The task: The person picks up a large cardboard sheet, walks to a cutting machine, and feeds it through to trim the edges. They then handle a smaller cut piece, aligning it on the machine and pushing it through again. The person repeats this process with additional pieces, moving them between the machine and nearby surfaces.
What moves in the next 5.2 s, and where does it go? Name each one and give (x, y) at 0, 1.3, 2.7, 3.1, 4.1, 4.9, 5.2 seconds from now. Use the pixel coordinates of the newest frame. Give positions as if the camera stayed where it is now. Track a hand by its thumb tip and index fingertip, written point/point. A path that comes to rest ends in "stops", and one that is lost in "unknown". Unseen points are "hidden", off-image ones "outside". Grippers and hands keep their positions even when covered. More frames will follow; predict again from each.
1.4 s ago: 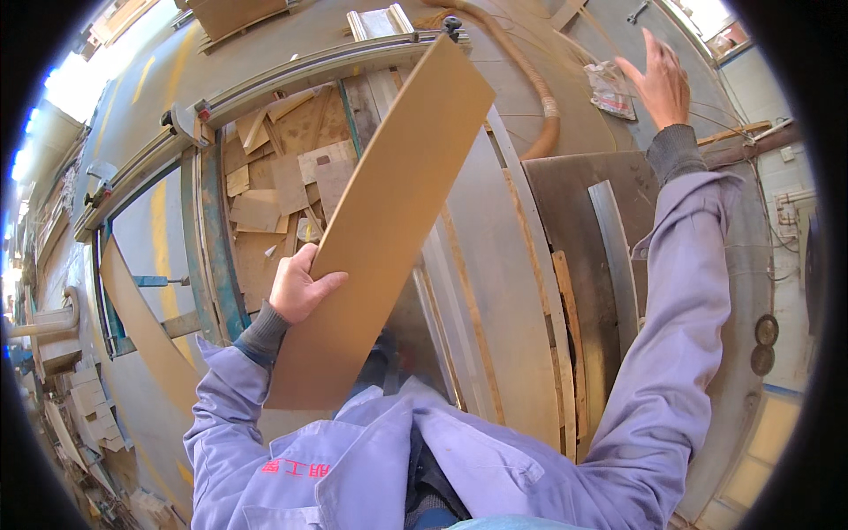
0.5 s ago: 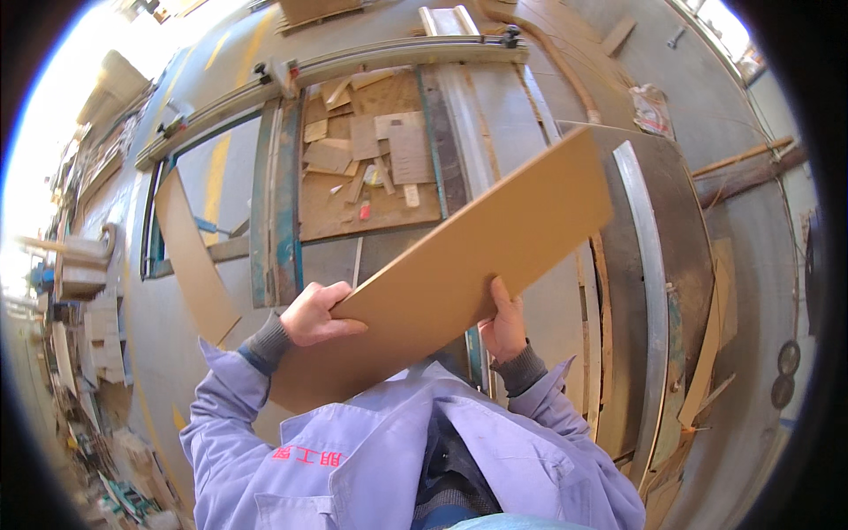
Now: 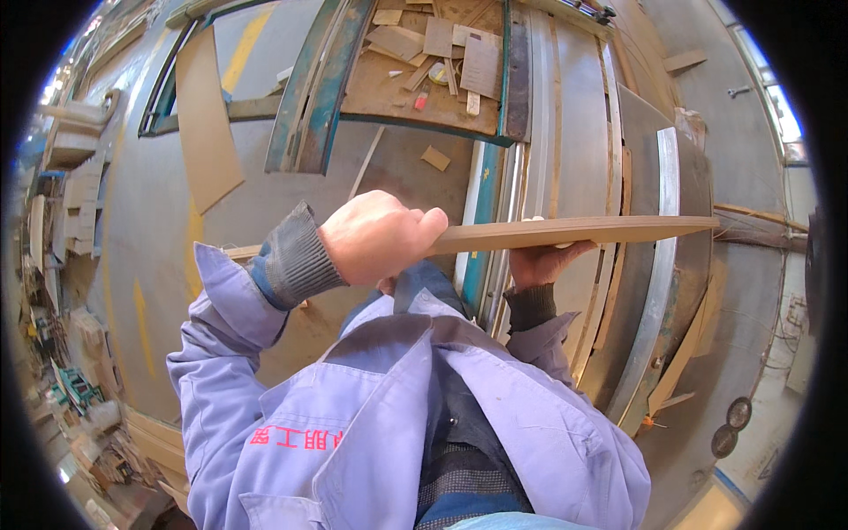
long brown fibreboard panel: (477, 237) (526, 285) (593, 261) (620, 280) (650, 199) (646, 187) (634, 187)
left hand: (424, 253)/(412, 236) (469, 298)/(540, 305) (471, 235)/(458, 200) (479, 221)/(481, 189) (508, 118)/(500, 96) (502, 105)/(493, 83) (474, 106)/(465, 112)
right hand: (597, 248)/(559, 214) (597, 290)/(566, 278) (665, 307)/(666, 282) (694, 334)/(697, 309) (725, 275)/(712, 259) (720, 264)/(709, 246) (709, 246)/(695, 233)

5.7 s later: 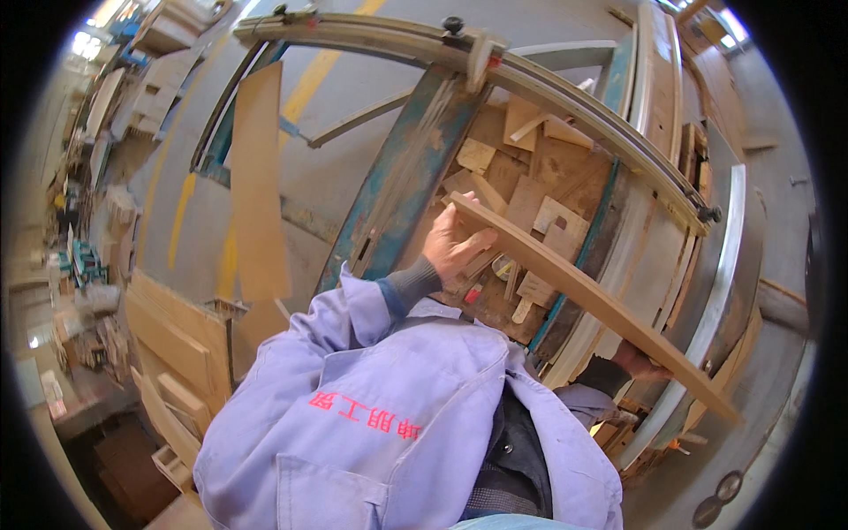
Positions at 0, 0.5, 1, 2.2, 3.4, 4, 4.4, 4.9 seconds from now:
long brown fibreboard panel: (596, 301) (589, 255) (582, 245) (582, 208) (601, 210) (587, 203) (586, 202) (604, 210)
left hand: (487, 228)/(473, 193) (444, 155)/(432, 137) (441, 146)/(430, 139) (450, 132)/(436, 131) (442, 170)/(444, 122) (449, 177)/(444, 132) (443, 177)/(444, 132) (487, 189)/(498, 138)
right hand: (676, 373)/(665, 346) (638, 321)/(631, 291) (618, 288)/(602, 280) (619, 254)/(601, 261) (659, 296)/(681, 288) (659, 301)/(676, 290) stops

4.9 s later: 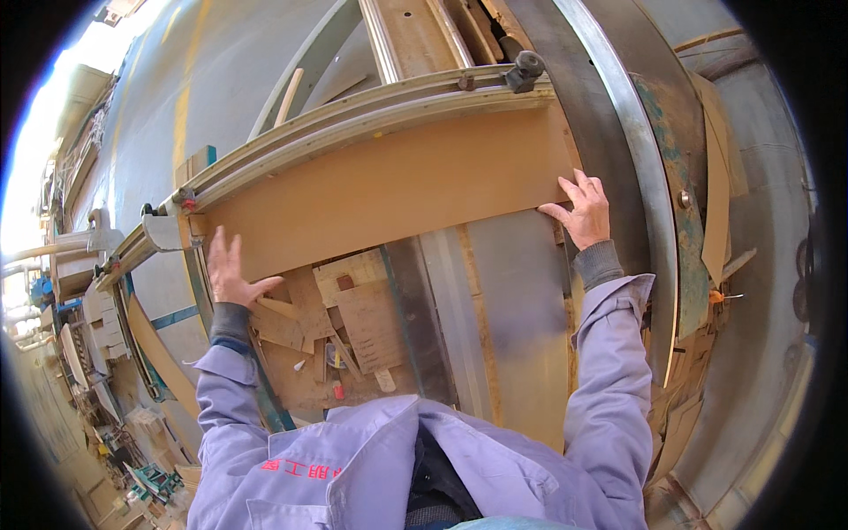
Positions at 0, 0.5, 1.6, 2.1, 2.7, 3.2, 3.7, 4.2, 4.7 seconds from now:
long brown fibreboard panel: (387, 189) (393, 183) (380, 184) (390, 178) (393, 156) (389, 158) (393, 159) stops
left hand: (276, 277)/(241, 235) (372, 246)/(368, 205) (329, 254)/(317, 204) (276, 269)/(251, 207) (485, 170)/(485, 128) (512, 151)/(515, 121) (514, 149)/(515, 119) (514, 147)/(516, 117) (502, 149)/(502, 121)
right hand: (546, 208)/(565, 180) (543, 206)/(562, 178) (507, 210)/(515, 185) (500, 210)/(508, 186) (500, 210)/(506, 185) unknown

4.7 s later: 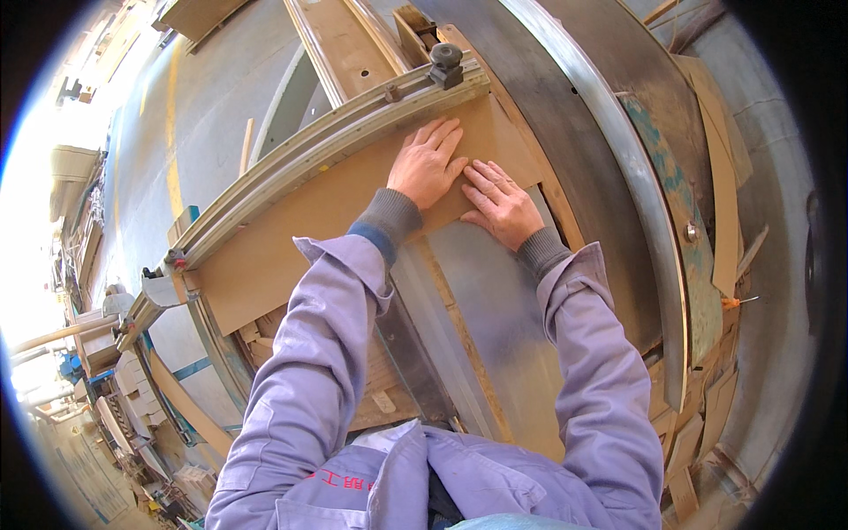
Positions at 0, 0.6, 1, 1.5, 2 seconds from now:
left hand: (463, 162)/(458, 129) (369, 294)/(359, 287) (291, 275)/(307, 271) (297, 254)/(310, 250) (303, 240)/(313, 240)
right hand: (467, 217)/(469, 187) (465, 202)/(466, 175) (464, 192)/(464, 165) (463, 185)/(463, 158) (463, 182)/(463, 155)

